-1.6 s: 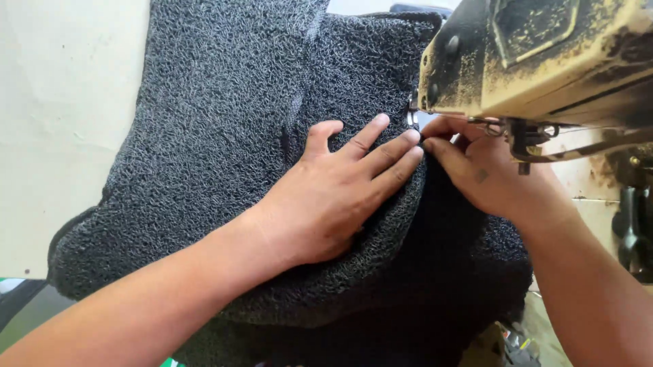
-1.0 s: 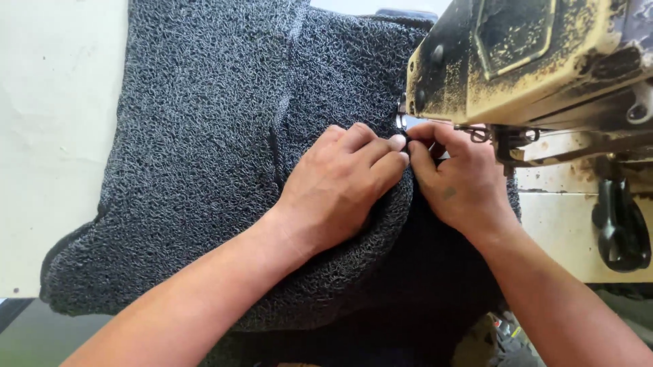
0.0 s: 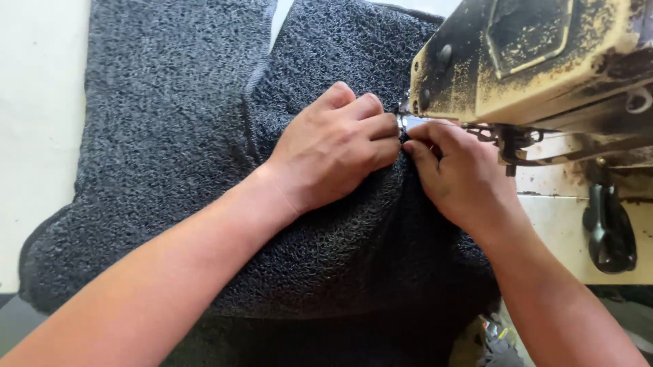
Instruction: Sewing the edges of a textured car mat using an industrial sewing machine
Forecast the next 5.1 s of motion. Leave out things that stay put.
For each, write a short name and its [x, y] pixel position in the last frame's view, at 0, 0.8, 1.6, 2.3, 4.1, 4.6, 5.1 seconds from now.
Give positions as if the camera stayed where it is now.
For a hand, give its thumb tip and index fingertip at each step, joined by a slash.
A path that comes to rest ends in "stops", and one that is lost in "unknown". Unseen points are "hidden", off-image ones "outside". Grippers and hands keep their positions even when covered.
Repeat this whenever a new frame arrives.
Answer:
dark gray textured car mat: [255, 158] [254, 156] [253, 148] [249, 145] hidden [291, 204] [251, 195]
left hand: [396, 142]/[381, 153] [385, 140]/[377, 144] [393, 125]/[380, 129] [391, 121]/[383, 122] [281, 150]/[258, 25] [208, 48]/outside unknown

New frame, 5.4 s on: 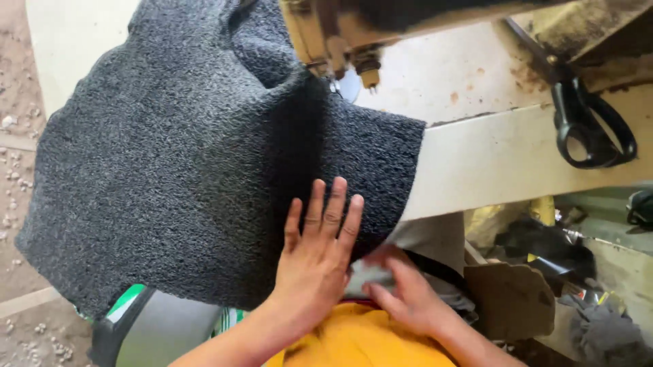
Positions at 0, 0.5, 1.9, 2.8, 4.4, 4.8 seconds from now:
dark gray textured car mat: [219, 158] [210, 127] [192, 141] [182, 141] [153, 174] [150, 158]
black edge binding tape: [434, 268] [351, 211] [395, 258] hidden [338, 273] [342, 193]
left hand: [362, 279]/[359, 198] [274, 238]/[273, 163] [325, 127]/[314, 93] [316, 120]/[308, 113] [127, 88]/[123, 78] [235, 237]/[259, 191]
right hand: [368, 281]/[372, 272] [364, 274]/[349, 275] [351, 84]/[354, 80] [345, 97]/[333, 89] [328, 124]/[335, 102] [327, 260]/[336, 242]

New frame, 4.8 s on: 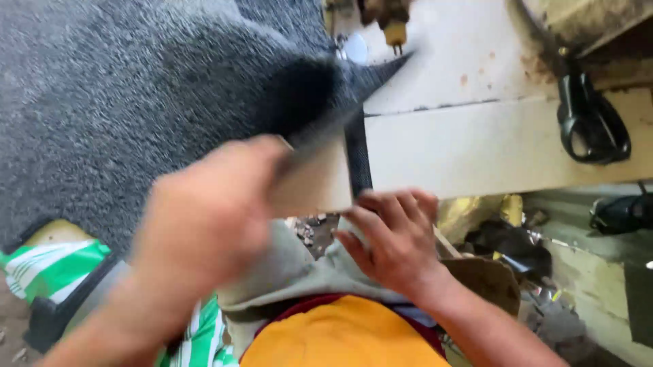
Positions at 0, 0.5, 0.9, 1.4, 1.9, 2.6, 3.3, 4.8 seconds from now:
dark gray textured car mat: [163, 97] [187, 116] [172, 100] [165, 89] [156, 83] [160, 89] [152, 73] [155, 89]
black edge binding tape: [358, 163] [409, 180] [402, 199] [378, 186] [351, 175] [342, 176] [349, 149] [325, 140]
left hand: [250, 194]/[280, 147] [342, 208]/[364, 153] [331, 211]/[340, 153] [336, 102]/[321, 65] [324, 87]/[311, 71] [318, 82]/[312, 65] [315, 164]/[319, 86] [313, 114]/[324, 81]
right hand: [337, 230]/[347, 212] [400, 211]/[398, 208] [366, 70]/[368, 58] [350, 62]/[354, 49] [359, 70]/[337, 57] [349, 62]/[344, 60] [368, 185]/[358, 171] [357, 88]/[338, 63]

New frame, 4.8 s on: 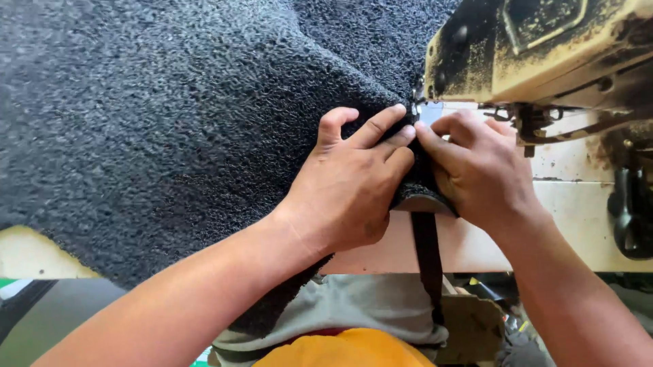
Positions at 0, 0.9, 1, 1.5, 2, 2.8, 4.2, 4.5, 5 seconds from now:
dark gray textured car mat: [204, 122] [217, 125] [212, 121] [225, 133] [191, 131] [204, 126] [210, 130] [209, 142] [225, 152]
black edge binding tape: [428, 250] [450, 258] [450, 258] [466, 253] [449, 266] [452, 256] [409, 279] [428, 285] [447, 277]
left hand: [386, 186]/[406, 151] [362, 178]/[399, 157] [349, 180]/[397, 144] [367, 197]/[378, 198] [368, 192]/[387, 187] [376, 206]/[397, 173] [379, 198]/[390, 181] [410, 219]/[427, 199] [375, 210]/[394, 199]
right hand: [431, 157]/[417, 127] [482, 161]/[482, 139] [432, 255]/[459, 232] [441, 264]/[435, 249] [425, 135]/[433, 133] [433, 134]/[433, 127] [438, 162]/[430, 150] [444, 157]/[439, 150] [443, 264]/[438, 247]

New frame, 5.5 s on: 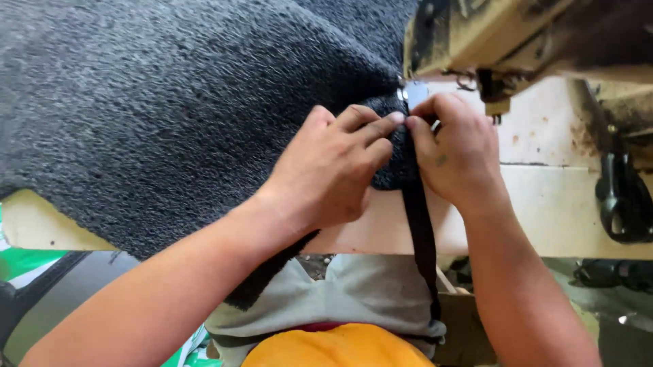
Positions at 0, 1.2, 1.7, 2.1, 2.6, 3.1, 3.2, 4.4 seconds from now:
dark gray textured car mat: [189, 107] [191, 96] [190, 103] [166, 108] [214, 100] [230, 77] [235, 70] [234, 85]
black edge binding tape: [420, 229] [425, 242] [433, 248] [431, 233] [437, 225] [437, 227] [441, 226] [436, 228]
left hand: [367, 178]/[380, 154] [377, 172]/[393, 121] [380, 165]/[382, 136] [391, 222]/[396, 133] [144, 128]/[58, 75] [129, 34]/outside [204, 72]/[167, 13] [383, 124]/[405, 100]
right hand: [414, 120]/[418, 120] [407, 150]/[404, 114] [414, 145]/[415, 145] [408, 129]/[413, 103] [410, 125]/[419, 104] [407, 122]/[420, 107] [417, 125]/[430, 106] [412, 132]/[406, 111]

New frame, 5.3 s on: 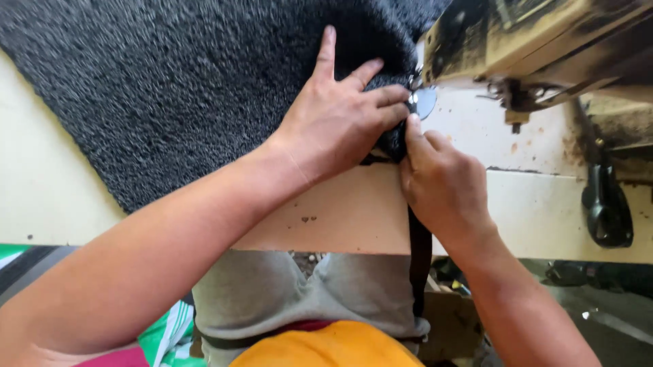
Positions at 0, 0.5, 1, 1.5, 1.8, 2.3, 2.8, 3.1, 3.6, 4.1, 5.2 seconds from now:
dark gray textured car mat: [204, 71] [200, 76] [201, 79] [206, 85] [217, 77] [215, 83] [199, 75] [260, 72] [325, 91] [214, 80] [198, 79]
black edge binding tape: [420, 245] [425, 237] [420, 243] [417, 253] [425, 253] [432, 241] [421, 250] [415, 259] [418, 252] [419, 253] [426, 236]
left hand: [384, 124]/[406, 108] [387, 103]/[405, 87] [403, 147]/[385, 138] [393, 131]/[429, 109] [389, 119]/[398, 122] [389, 107]/[389, 112] [400, 125]/[399, 122] [403, 131]/[412, 120] [401, 132]/[429, 131] [402, 124]/[416, 124] [390, 95]/[395, 95]
right hand: [410, 157]/[413, 114] [411, 137]/[407, 109] [417, 151]/[421, 139] [406, 161]/[410, 126] [410, 158]/[411, 119] [412, 144]/[411, 107] [416, 149]/[417, 125] [409, 152]/[412, 128] [416, 149]/[425, 139] [415, 157]/[421, 118] [416, 140]/[414, 100]

